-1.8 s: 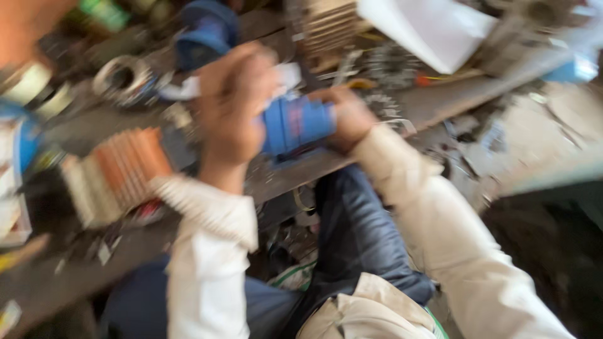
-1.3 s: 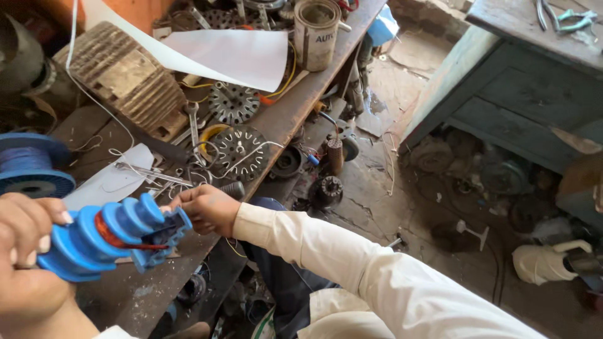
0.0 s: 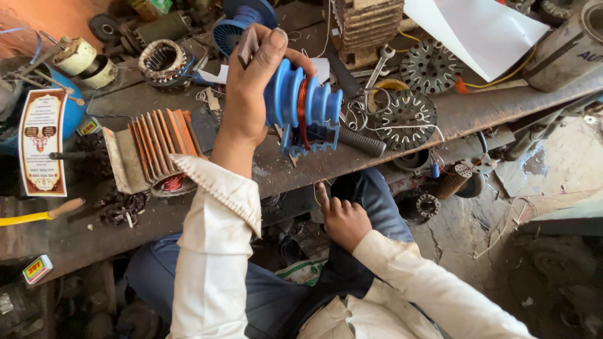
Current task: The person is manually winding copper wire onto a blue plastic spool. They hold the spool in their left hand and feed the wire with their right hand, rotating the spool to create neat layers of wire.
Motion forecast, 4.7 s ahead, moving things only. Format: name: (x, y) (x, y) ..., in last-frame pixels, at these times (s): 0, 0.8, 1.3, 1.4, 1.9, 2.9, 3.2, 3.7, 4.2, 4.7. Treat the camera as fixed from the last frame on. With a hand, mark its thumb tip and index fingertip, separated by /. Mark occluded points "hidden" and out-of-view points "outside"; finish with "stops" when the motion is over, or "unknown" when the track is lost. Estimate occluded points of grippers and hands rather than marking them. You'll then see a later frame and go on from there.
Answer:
blue stepped plastic winding spool: (301, 106) (283, 87) (282, 72) (294, 74) (305, 92) (292, 99) (306, 91) (299, 101) (284, 78) (314, 83)
thin copper wire: (305, 141) (305, 123) (304, 116) (307, 101) (308, 107) (309, 117) (323, 111) (316, 127) (314, 163) (314, 80)
left hand: (274, 37)/(278, 53) (252, 25)/(259, 38) (246, 26)/(250, 40) (261, 33)/(262, 45) (306, 48)/(287, 59) (275, 28)/(287, 56) (291, 22)/(303, 49) (279, 27)/(292, 54) (230, 7)/(250, 27) (282, 16)/(290, 31)
right hand: (329, 212)/(322, 184) (315, 140)/(308, 135) (336, 194)/(322, 173) (338, 180)/(326, 157) (325, 96)/(331, 77) (334, 104)/(334, 107) (332, 129)/(327, 127) (333, 115)/(322, 112) (323, 210)/(315, 210) (344, 92)/(334, 85)

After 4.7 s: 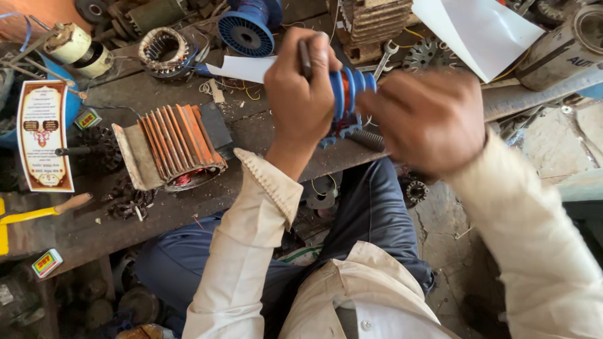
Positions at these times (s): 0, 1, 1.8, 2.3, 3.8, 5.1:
blue stepped plastic winding spool: (347, 102) (319, 93) (352, 117) (350, 110) (349, 123) (367, 126)
thin copper wire: (347, 99) (330, 176) (354, 114) (342, 120) (336, 121) (359, 119)
left hand: (323, 37)/(326, 49) (280, 21)/(290, 38) (339, 60)/(339, 71) (332, 46)/(337, 57) (330, 63)/(333, 76) (355, 72)/(349, 80)
right hand: (376, 112)/(367, 106) (337, 236)/(329, 218) (347, 101)/(346, 98) (336, 176)/(337, 185) (348, 139)/(343, 134) (365, 88)/(362, 85)

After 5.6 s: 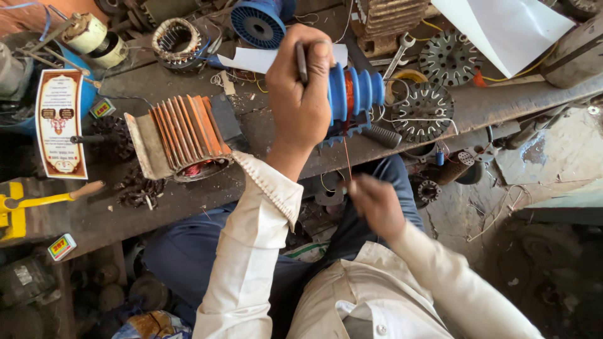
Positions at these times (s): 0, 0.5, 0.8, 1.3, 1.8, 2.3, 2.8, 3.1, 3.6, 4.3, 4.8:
blue stepped plastic winding spool: (351, 99) (366, 111) (366, 113) (355, 103) (367, 107) (369, 107) (371, 103) (384, 117) (372, 108) (389, 122) (363, 106)
thin copper wire: (347, 151) (366, 107) (363, 109) (347, 158) (368, 102) (366, 106) (367, 101) (376, 110) (355, 160) (379, 115) (347, 160)
left hand: (322, 41)/(326, 53) (350, 55)/(343, 64) (351, 55)/(344, 69) (327, 38)/(326, 53) (352, 44)/(343, 60) (356, 44)/(348, 59) (355, 40)/(345, 55) (381, 61)/(365, 71) (362, 48)/(350, 56) (387, 66)/(370, 73) (340, 42)/(337, 51)
right hand: (352, 188)/(346, 190) (407, 114)/(388, 119) (360, 82)/(360, 81) (348, 201)/(347, 204) (411, 116)/(395, 117) (357, 138)/(354, 141) (382, 198)/(372, 185) (386, 76)/(384, 76) (361, 204)/(357, 193) (384, 82)/(383, 78) (346, 214)/(340, 202)

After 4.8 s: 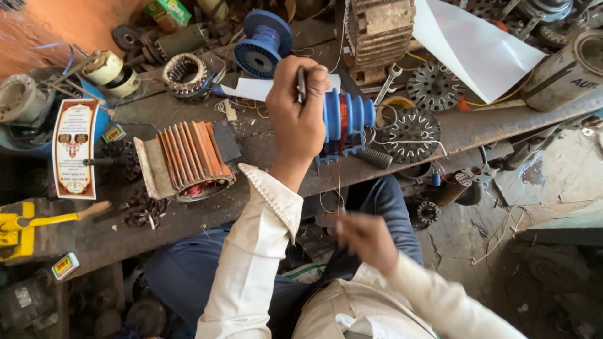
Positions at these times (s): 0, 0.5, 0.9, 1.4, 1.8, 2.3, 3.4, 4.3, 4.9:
blue stepped plastic winding spool: (345, 121) (372, 136) (366, 131) (352, 114) (361, 132) (349, 148) (352, 140) (354, 164) (343, 164)
thin copper wire: (340, 174) (371, 131) (364, 130) (345, 207) (361, 129) (353, 141) (337, 209) (357, 152) (354, 136)
left hand: (322, 67)/(321, 75) (367, 87)/(354, 91) (360, 81)/(348, 89) (329, 58)/(323, 67) (350, 84)/(338, 90) (354, 73)/(347, 100) (339, 60)/(335, 88) (358, 85)/(356, 109) (333, 84)/(338, 113)
right hand: (341, 226)/(335, 215) (387, 117)/(383, 112) (355, 147)/(352, 147) (349, 271)/(333, 246) (364, 90)/(361, 82) (354, 137)/(346, 133) (339, 269)/(330, 268) (375, 71)/(369, 72) (358, 129)/(347, 139)

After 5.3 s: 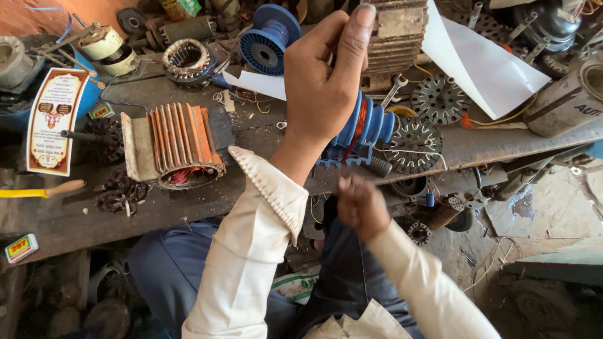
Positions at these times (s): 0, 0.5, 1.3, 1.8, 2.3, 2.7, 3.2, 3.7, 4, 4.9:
blue stepped plastic winding spool: (363, 129) (371, 114) (364, 122) (359, 107) (376, 127) (380, 120) (377, 120) (376, 119) (361, 117) (367, 109)
thin copper wire: (356, 137) (364, 114) (361, 124) (354, 225) (371, 122) (372, 120) (343, 191) (372, 116) (362, 116) (363, 112)
left hand: (361, 17)/(354, 65) (363, 5)/(359, 44) (358, 6)/(359, 60) (340, 2)/(342, 47) (373, 14)/(379, 49) (373, 7)/(378, 56) (377, 7)/(373, 55) (368, 5)/(368, 50) (346, 10)/(358, 59) outside/(349, 45)
right hand: (345, 187)/(344, 193) (413, 159)/(395, 155) (354, 135)/(354, 147) (369, 314)/(362, 285) (390, 49)/(386, 46) (373, 108)/(356, 109) (343, 229)/(348, 238) (432, 132)/(427, 145) (365, 71)/(364, 70) (398, 217)/(390, 203)

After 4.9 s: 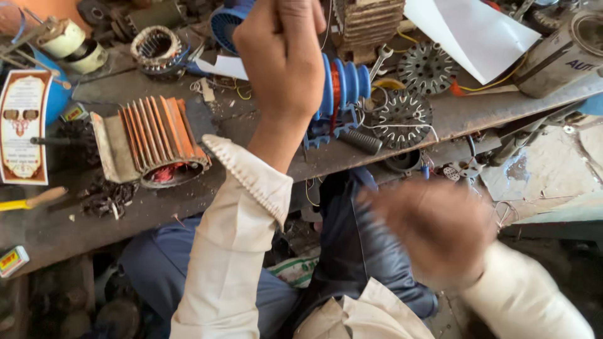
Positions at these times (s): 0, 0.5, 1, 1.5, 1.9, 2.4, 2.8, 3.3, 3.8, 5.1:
blue stepped plastic winding spool: (339, 92) (342, 99) (339, 83) (351, 98) (352, 93) (370, 114) (353, 106) (361, 99) (381, 109) (365, 99)
thin copper wire: (336, 96) (345, 102) (341, 190) (354, 106) (336, 156) (364, 113) (355, 97) (353, 98) (378, 108) (361, 111)
left hand: outside/(314, 22) outside/(326, 41) outside/(315, 21) outside/(338, 38) outside/(337, 23) (359, 4)/(367, 43) outside/(344, 39) outside/(343, 28) outside/(392, 35) outside/(359, 47)
right hand: (381, 204)/(372, 190) (344, 98)/(336, 98) (356, 260)/(334, 223) (345, 88)/(338, 77) (341, 197)/(333, 183) (422, 101)/(406, 104) (349, 108)/(341, 102) (363, 257)/(358, 215) (365, 75)/(360, 70) (365, 85)/(361, 82)

